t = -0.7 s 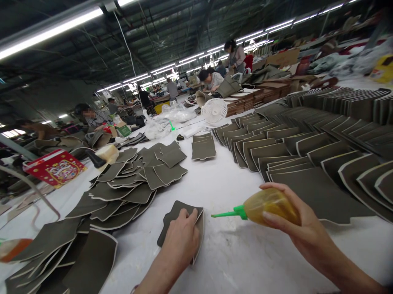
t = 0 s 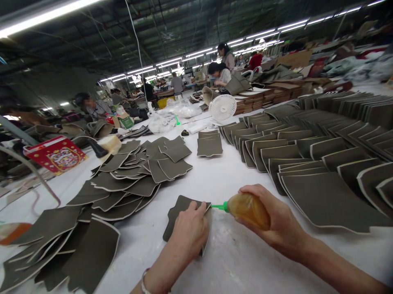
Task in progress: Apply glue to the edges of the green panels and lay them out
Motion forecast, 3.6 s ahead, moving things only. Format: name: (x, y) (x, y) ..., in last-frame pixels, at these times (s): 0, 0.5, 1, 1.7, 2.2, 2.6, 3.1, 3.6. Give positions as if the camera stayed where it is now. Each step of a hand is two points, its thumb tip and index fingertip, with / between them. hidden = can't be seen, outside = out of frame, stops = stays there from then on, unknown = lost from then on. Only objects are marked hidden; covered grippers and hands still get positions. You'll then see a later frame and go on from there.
amber glue bottle with green nozzle: (247, 209) (247, 211) (250, 204) (252, 216) (251, 236) (253, 234) (250, 210) (250, 202)
right hand: (241, 215)/(241, 193) (241, 215)/(240, 196) (242, 210)/(244, 191) (244, 221)/(245, 200) (244, 237)/(245, 212) (246, 238)/(246, 213) (243, 218)/(245, 197) (244, 209)/(248, 191)

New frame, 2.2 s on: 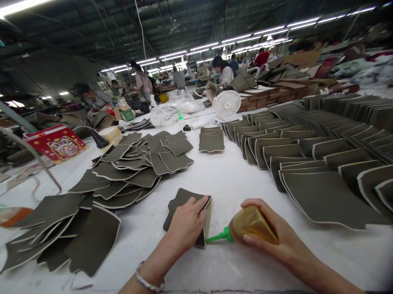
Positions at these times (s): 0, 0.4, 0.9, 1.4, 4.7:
amber glue bottle with green nozzle: (252, 226) (253, 224) (252, 202) (252, 195) (279, 205)
dark green panel: (187, 216) (187, 215) (187, 215) (187, 214) (212, 142)
left hand: (202, 208)/(209, 196) (203, 208)/(208, 196) (203, 207)/(209, 197) (203, 206)/(210, 197) (198, 218)/(208, 198)
right hand: (245, 227)/(246, 204) (246, 228)/(247, 205) (244, 210)/(247, 190) (245, 201)/(250, 184) (279, 196)/(263, 193)

